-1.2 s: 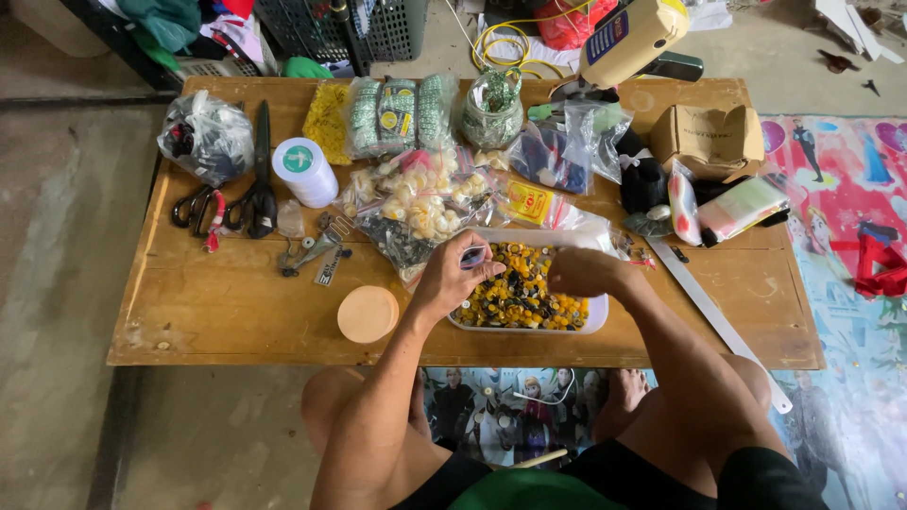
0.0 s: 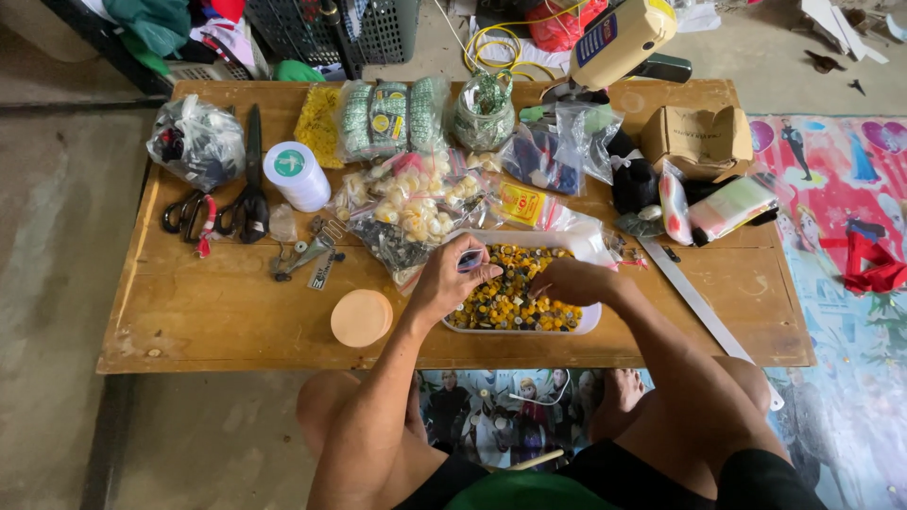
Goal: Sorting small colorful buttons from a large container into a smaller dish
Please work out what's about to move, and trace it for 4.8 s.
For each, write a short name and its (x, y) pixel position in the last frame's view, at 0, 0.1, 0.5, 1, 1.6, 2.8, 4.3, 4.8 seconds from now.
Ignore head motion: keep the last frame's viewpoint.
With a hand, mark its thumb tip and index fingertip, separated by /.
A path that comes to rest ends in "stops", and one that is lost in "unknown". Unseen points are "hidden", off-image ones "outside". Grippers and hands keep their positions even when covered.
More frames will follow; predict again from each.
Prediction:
right hand: (545, 290)/(524, 295) (535, 290)/(515, 294) (553, 302)/(540, 312) (553, 288)/(537, 293) (553, 250)/(541, 241) (545, 279)/(541, 273) (553, 288)/(535, 291) (533, 273)/(513, 263)

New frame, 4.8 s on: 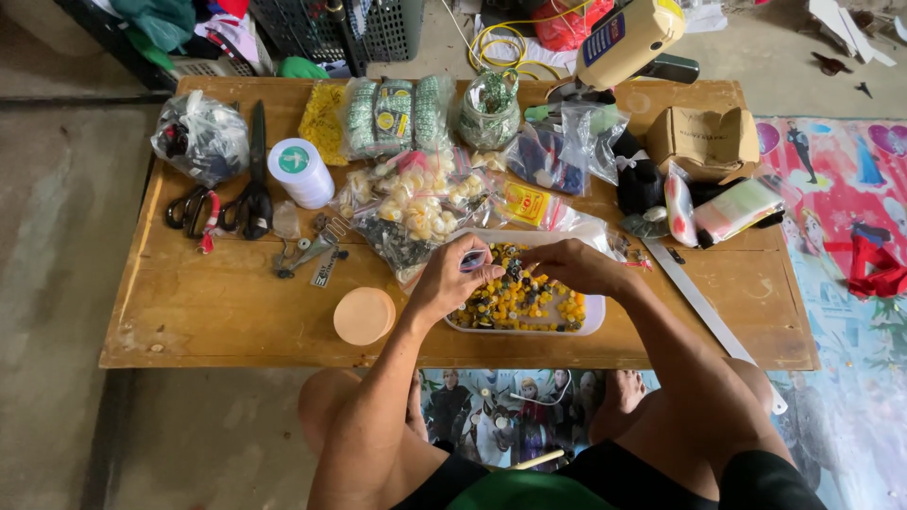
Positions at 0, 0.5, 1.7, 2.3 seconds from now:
left hand: (504, 269)/(490, 263) (503, 268)/(487, 264) (499, 259)/(486, 255) (493, 255)/(481, 252)
right hand: (536, 272)/(515, 262) (515, 276)/(498, 268) (534, 271)/(527, 258) (540, 264)/(533, 254)

